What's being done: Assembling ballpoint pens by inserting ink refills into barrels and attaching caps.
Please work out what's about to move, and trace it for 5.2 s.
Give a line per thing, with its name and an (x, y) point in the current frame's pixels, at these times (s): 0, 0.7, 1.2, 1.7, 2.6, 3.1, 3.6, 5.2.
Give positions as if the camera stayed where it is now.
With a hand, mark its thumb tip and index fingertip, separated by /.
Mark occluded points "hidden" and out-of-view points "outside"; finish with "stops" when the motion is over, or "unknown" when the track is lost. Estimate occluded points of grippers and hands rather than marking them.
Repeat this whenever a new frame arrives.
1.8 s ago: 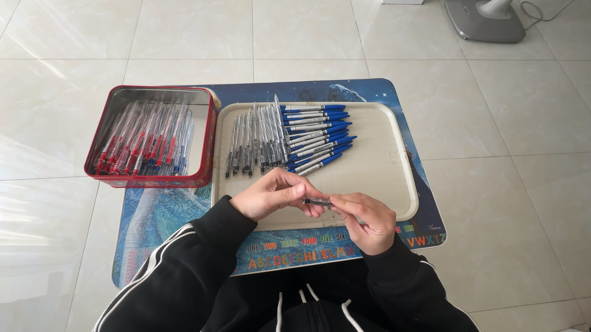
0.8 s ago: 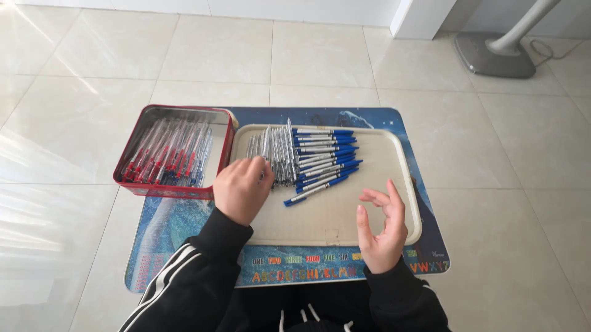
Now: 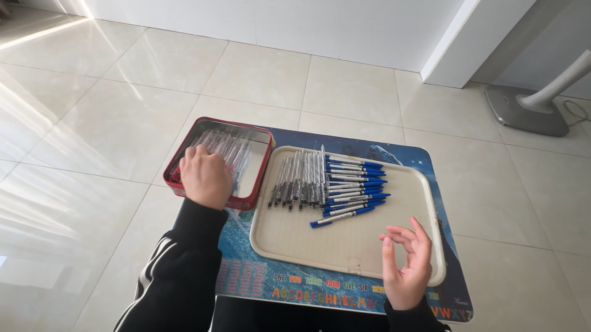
left hand: (225, 166)/(218, 170) (208, 170)/(205, 166) (211, 167)/(205, 168) (230, 164)/(218, 165) (225, 162)/(218, 167) (222, 154)/(224, 147) (230, 169)/(232, 175) (244, 170)/(242, 170)

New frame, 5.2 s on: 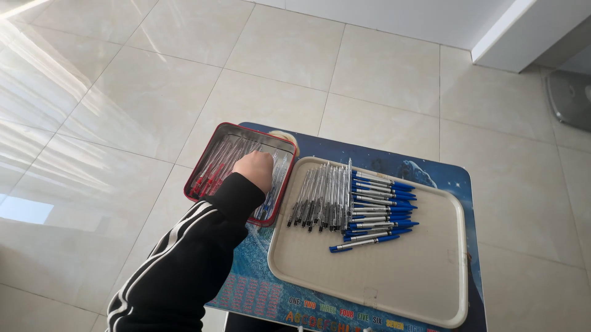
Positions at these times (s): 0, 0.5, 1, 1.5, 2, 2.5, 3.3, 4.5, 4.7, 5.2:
clear pen barrel: hidden hidden hidden hidden (430, 271) (426, 272) (421, 276) (432, 276) (419, 274) (476, 273)
red pen cap: hidden hidden hidden hidden (368, 276) (366, 274) (312, 275) (303, 183) stops
thin red ink refill: hidden hidden hidden hidden hidden hidden hidden hidden (390, 277) (342, 265)
left hand: (265, 179)/(262, 178) (229, 162)/(218, 155) (218, 171)/(204, 162) (291, 219)/(303, 214) (366, 283)/(362, 275) (363, 279)/(360, 275) (304, 273)/(302, 273) (332, 227)/(338, 225) (357, 275)/(369, 272) (332, 268)/(339, 270)

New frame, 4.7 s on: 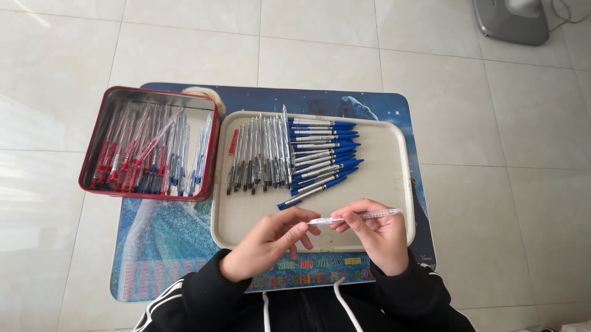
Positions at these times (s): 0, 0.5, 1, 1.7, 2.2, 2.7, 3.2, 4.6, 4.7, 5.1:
clear pen barrel: (356, 217) (408, 201) (402, 185) (399, 193) (396, 194) (411, 205) stops
thin red ink refill: (342, 219) (295, 219) (267, 223) (260, 234) (260, 240) stops
clear pen barrel: hidden hidden hidden hidden hidden hidden (339, 231) (367, 222) (366, 221) (382, 231)
red pen cap: hidden hidden hidden hidden hidden hidden (308, 239) (252, 178) (240, 152) (233, 141)
left hand: (306, 226)/(320, 219) (282, 226)/(290, 225) (254, 228)/(260, 221) (247, 237)/(254, 230) (236, 246)/(249, 237) (152, 153)/(140, 156) (293, 240)/(285, 237) (248, 199)/(247, 199) (238, 173)/(237, 180) (267, 178)/(270, 170)
right hand: (344, 216)/(334, 214) (421, 192)/(394, 201) (372, 181)/(370, 179) (400, 183)/(395, 164) (395, 198)/(404, 189) (386, 206)/(397, 192) (334, 242)/(320, 218) (364, 220)/(358, 218) (362, 220)/(356, 218) (355, 231)/(352, 228)

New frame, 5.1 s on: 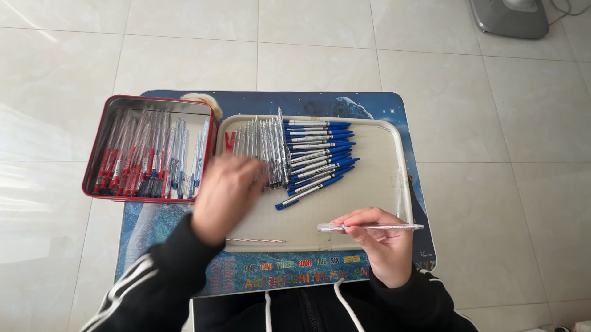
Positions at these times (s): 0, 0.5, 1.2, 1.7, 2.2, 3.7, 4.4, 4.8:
clear pen barrel: (371, 227) (412, 221) (399, 190) (394, 128) (396, 192) (392, 196) stops
thin red ink refill: (356, 227) (296, 235) (266, 226) (265, 231) (270, 239) stops
clear pen barrel: hidden hidden hidden hidden hidden (248, 212) (338, 235) (339, 237)
left hand: (262, 179)/(265, 172) (283, 236)/(293, 236) (252, 230)/(254, 226) (253, 235)/(255, 232) (248, 237)/(257, 231) (229, 219)/(244, 208) (298, 255)/(290, 247) (292, 242)/(289, 246)
right hand: (348, 229)/(345, 225) (409, 217)/(383, 223) (369, 186)/(367, 181) (388, 136)/(397, 133) (393, 202)/(398, 196) (335, 240)/(318, 216) (338, 238)/(332, 231) (336, 239)/(331, 232)

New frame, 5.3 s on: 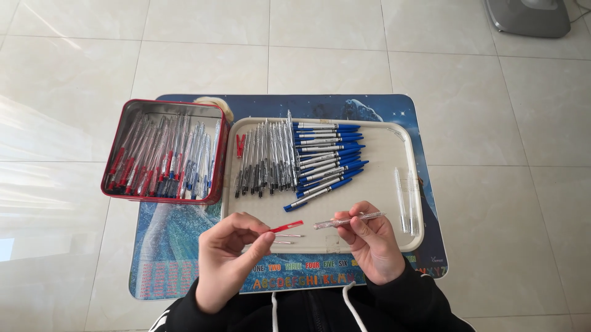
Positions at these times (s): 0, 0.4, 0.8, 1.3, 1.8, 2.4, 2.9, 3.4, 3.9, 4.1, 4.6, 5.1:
clear pen barrel: (350, 219) (355, 219) (358, 219) (416, 217) (347, 230) (421, 150) (409, 121) (407, 195) (405, 200) stops
red pen cap: (286, 227) (233, 152) (235, 143) stops
thin red ink refill: hidden hidden (343, 219) (306, 231) (299, 226) (278, 240) (269, 240) stops
left hand: (273, 236)/(266, 235) (223, 168)/(231, 176) (297, 213)/(307, 204) (295, 236)/(302, 237) (282, 229)/(284, 226) (263, 243)/(269, 240) (263, 242)/(269, 238) (259, 241)/(263, 235) (164, 167)/(158, 168) (163, 168)/(158, 169) (156, 167)/(160, 171) (166, 160)/(159, 162)
right hand: (354, 221)/(351, 213) (357, 219)/(357, 213) (348, 220)/(350, 208) (409, 213)/(400, 214) (325, 228)/(319, 225) (400, 147)/(403, 146) (403, 130)/(406, 126) (404, 195)/(411, 183) (400, 199)/(415, 182) (393, 202)/(404, 184) (347, 219)/(353, 196) (346, 219)/(349, 199)

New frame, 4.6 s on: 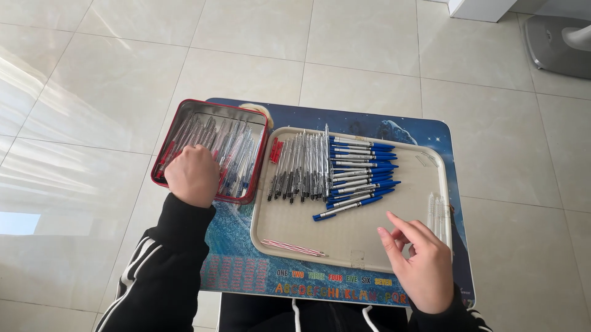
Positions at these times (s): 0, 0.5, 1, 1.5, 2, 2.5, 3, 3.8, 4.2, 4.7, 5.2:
clear pen barrel: hidden hidden hidden hidden (380, 249) (391, 245) (401, 236) (393, 237) (476, 231) (387, 242) (456, 192)
red pen cap: hidden hidden hidden hidden (346, 256) (358, 246) (330, 229) (276, 150) stops
thin red ink refill: hidden hidden hidden hidden hidden hidden hidden (376, 237) (337, 233) (338, 244) (305, 248)
left hand: (199, 164)/(201, 168) (208, 158)/(202, 159) (224, 165)/(202, 156) (194, 162)/(200, 161) (349, 272)/(347, 251) (344, 249)/(342, 246) (311, 238)/(308, 237) (340, 230)/(358, 232) (326, 239)/(336, 242) (326, 243)/(329, 243) (296, 252)/(304, 244)
right hand: (381, 236)/(387, 215) (379, 236)/(383, 217) (378, 237)/(381, 219) (379, 237)/(382, 220) (373, 253)/(361, 248) (381, 250)/(373, 241) (401, 236)/(393, 233) (377, 237)/(373, 235) (448, 227)/(437, 225) (359, 246)/(352, 246) (433, 184)/(436, 181)

